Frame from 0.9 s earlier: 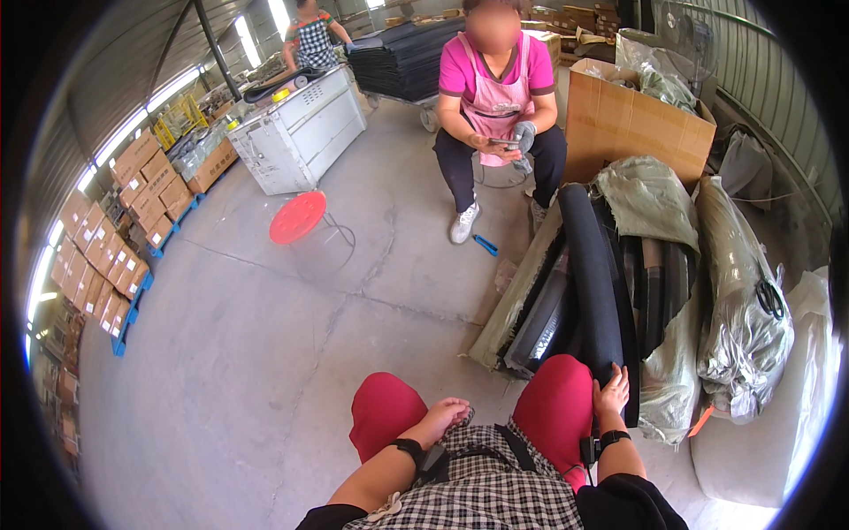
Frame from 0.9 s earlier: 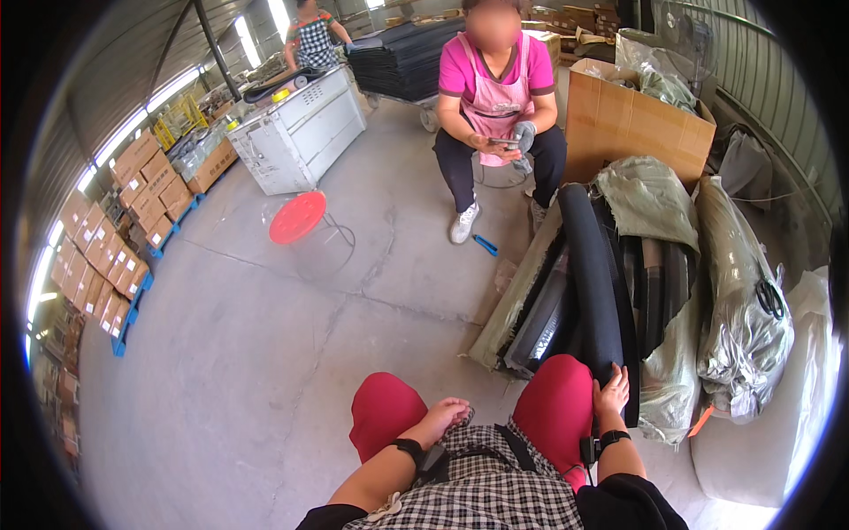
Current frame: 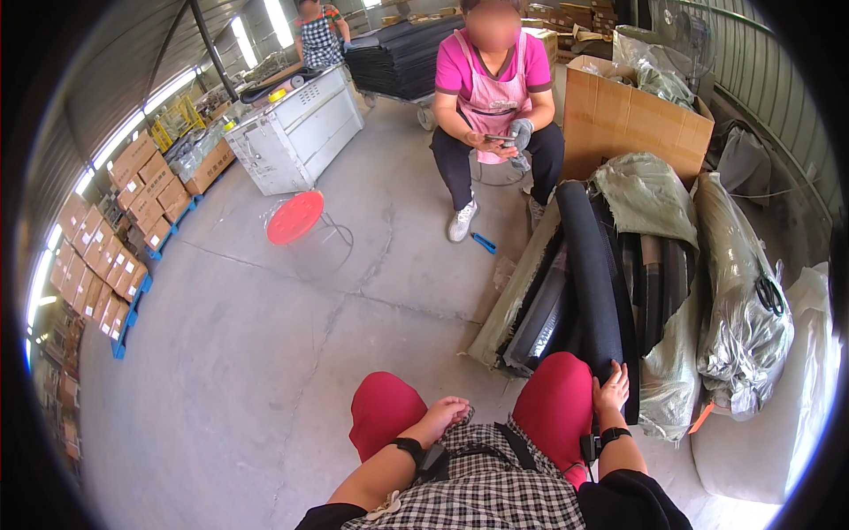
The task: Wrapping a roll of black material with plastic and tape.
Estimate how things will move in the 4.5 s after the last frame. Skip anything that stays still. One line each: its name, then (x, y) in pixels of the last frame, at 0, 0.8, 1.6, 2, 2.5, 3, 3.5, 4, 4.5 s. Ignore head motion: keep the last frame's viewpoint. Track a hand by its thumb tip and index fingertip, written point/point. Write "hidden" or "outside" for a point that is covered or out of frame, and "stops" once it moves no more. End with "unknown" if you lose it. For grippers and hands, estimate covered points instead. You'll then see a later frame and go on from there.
roll of black material: (593, 278) (598, 296) (603, 312) (602, 315) (596, 316) stops
right hand: (596, 381)/(616, 361) (593, 414)/(626, 387) (597, 427)/(642, 418) (597, 430)/(628, 421) (623, 434)/(634, 425) (622, 427)/(623, 426) stops

